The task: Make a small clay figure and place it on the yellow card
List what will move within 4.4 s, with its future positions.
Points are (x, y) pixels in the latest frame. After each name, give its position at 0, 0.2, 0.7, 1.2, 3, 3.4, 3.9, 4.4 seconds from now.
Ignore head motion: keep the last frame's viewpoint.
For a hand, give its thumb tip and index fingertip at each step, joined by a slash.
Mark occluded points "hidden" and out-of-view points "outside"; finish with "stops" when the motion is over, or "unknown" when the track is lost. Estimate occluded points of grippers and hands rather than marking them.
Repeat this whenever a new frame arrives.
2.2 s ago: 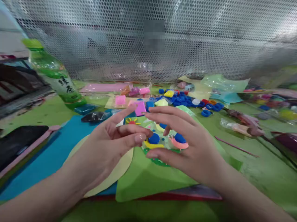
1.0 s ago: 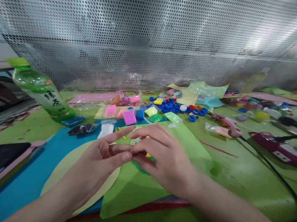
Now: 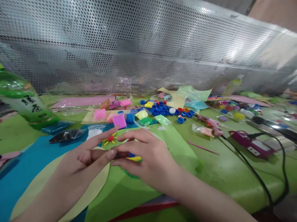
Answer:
small black clay piece: hidden hidden hidden hidden (97, 170) (85, 149) (96, 157) (96, 156)
red, black and white clay figurine: hidden hidden hidden hidden (149, 170) (125, 195) (119, 191) (119, 191)
left hand: (117, 146)/(110, 129) (116, 139)/(114, 129) (115, 146)/(109, 127) (109, 139)/(104, 122) (91, 156)/(95, 148) (83, 150)/(84, 147) (98, 147)/(102, 141) (96, 157)/(98, 143)
right hand: (113, 159)/(115, 153) (115, 157)/(114, 154) (116, 161)/(108, 137) (181, 114)/(183, 111) (145, 178)/(152, 172) (130, 198)/(126, 199) (92, 167)/(99, 155) (100, 157)/(95, 152)

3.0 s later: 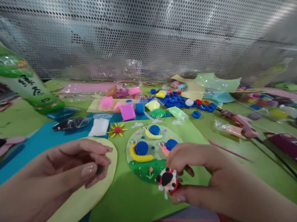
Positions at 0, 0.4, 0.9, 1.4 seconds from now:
small black clay piece: (99, 170) (79, 147) (98, 154) (99, 153)
red, black and white clay figurine: (169, 183) (133, 201) (127, 198) (127, 198)
left hand: (92, 153)/(98, 141) (77, 149)/(79, 144) (100, 143)/(107, 134) (98, 154)/(102, 137)
right hand: (164, 195)/(174, 189) (140, 206)/(135, 207) (93, 168)/(102, 152) (104, 154)/(97, 148)

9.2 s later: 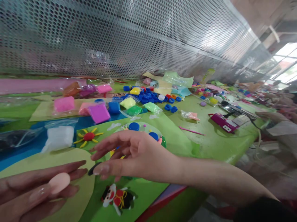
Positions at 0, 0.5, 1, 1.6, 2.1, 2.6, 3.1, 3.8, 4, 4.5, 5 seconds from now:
small black clay piece: (92, 170) (94, 172) (78, 190) (77, 205) (76, 209) (81, 205) (70, 197) (71, 200) (71, 201) (70, 205) (71, 203)
pale pink clay ball: hidden (69, 189) (73, 195) (78, 203) (76, 208) (77, 207) (69, 201) (69, 205) (69, 204) (66, 210) (68, 208)
right hand: (87, 182)/(94, 158) (85, 181)/(91, 157) (66, 199)/(80, 163) (73, 213)/(74, 172) (72, 217)/(68, 177) (75, 204)/(69, 173) (63, 198)/(72, 191) (71, 193)/(71, 196) (72, 190)/(73, 191) (68, 192)/(72, 193) (73, 189)/(74, 192)

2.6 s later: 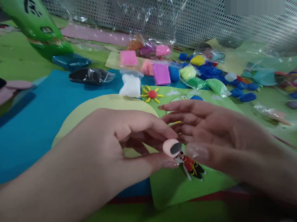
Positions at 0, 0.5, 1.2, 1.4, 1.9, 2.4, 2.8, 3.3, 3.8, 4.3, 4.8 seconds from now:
small black clay piece: (176, 149) (176, 136) (183, 139) (184, 139) (191, 143) (187, 142) (187, 139) (185, 137) (184, 140) (183, 143) (190, 144)
pale pink clay ball: (171, 148) (174, 138) (180, 142) (182, 142) (186, 146) (184, 145) (183, 143) (183, 139) (182, 141) (182, 143) (188, 145)
left hand: (175, 157)/(182, 146) (180, 155)/(187, 137) (185, 142)/(191, 134) (181, 147)/(195, 134) (185, 147)/(202, 138) (186, 147)/(201, 129) (190, 147)/(201, 131) (149, 154)/(180, 124) (188, 158)/(202, 146) (192, 156)/(206, 130) (190, 142)/(196, 124)
right hand: (181, 144)/(168, 111) (177, 132)/(174, 130) (177, 132)/(180, 135) (177, 129)/(180, 131) (178, 129)/(184, 131) (181, 128)/(178, 132) (176, 129)/(175, 134) (188, 126)/(178, 136) (174, 133)/(173, 125) (175, 153)/(174, 123) (179, 131)/(169, 127)

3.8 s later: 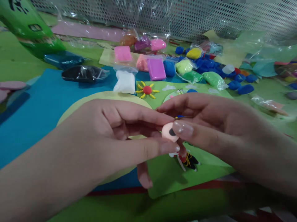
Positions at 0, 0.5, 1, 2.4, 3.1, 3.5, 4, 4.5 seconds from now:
small black clay piece: (173, 131) (171, 134) (178, 135) (174, 131) (176, 129) (175, 129) (176, 131) (179, 129)
pale pink clay ball: (170, 133) (171, 134) (176, 137) (174, 132) (175, 133) stops
left hand: (176, 148)/(188, 136) (180, 147)/(193, 121) (177, 133)/(184, 115) (180, 148)/(188, 133) (185, 148)/(190, 136) (178, 151)/(189, 126) (179, 147)/(192, 130) (179, 151)/(189, 128)
right hand: (162, 126)/(163, 118) (163, 144)/(163, 116) (168, 124)/(159, 120) (162, 129)/(165, 111) (166, 128)/(166, 110) (166, 128)/(164, 109) (167, 127)/(166, 111) (199, 89)/(172, 107)

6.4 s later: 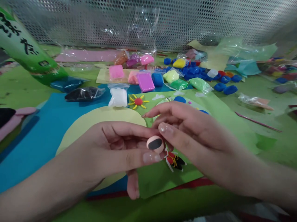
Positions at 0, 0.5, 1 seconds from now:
left hand: (149, 142)/(160, 129) (158, 152)/(163, 139) (162, 155)/(162, 143)
right hand: (155, 127)/(147, 122) (153, 130)/(147, 120) (147, 141)/(146, 121)

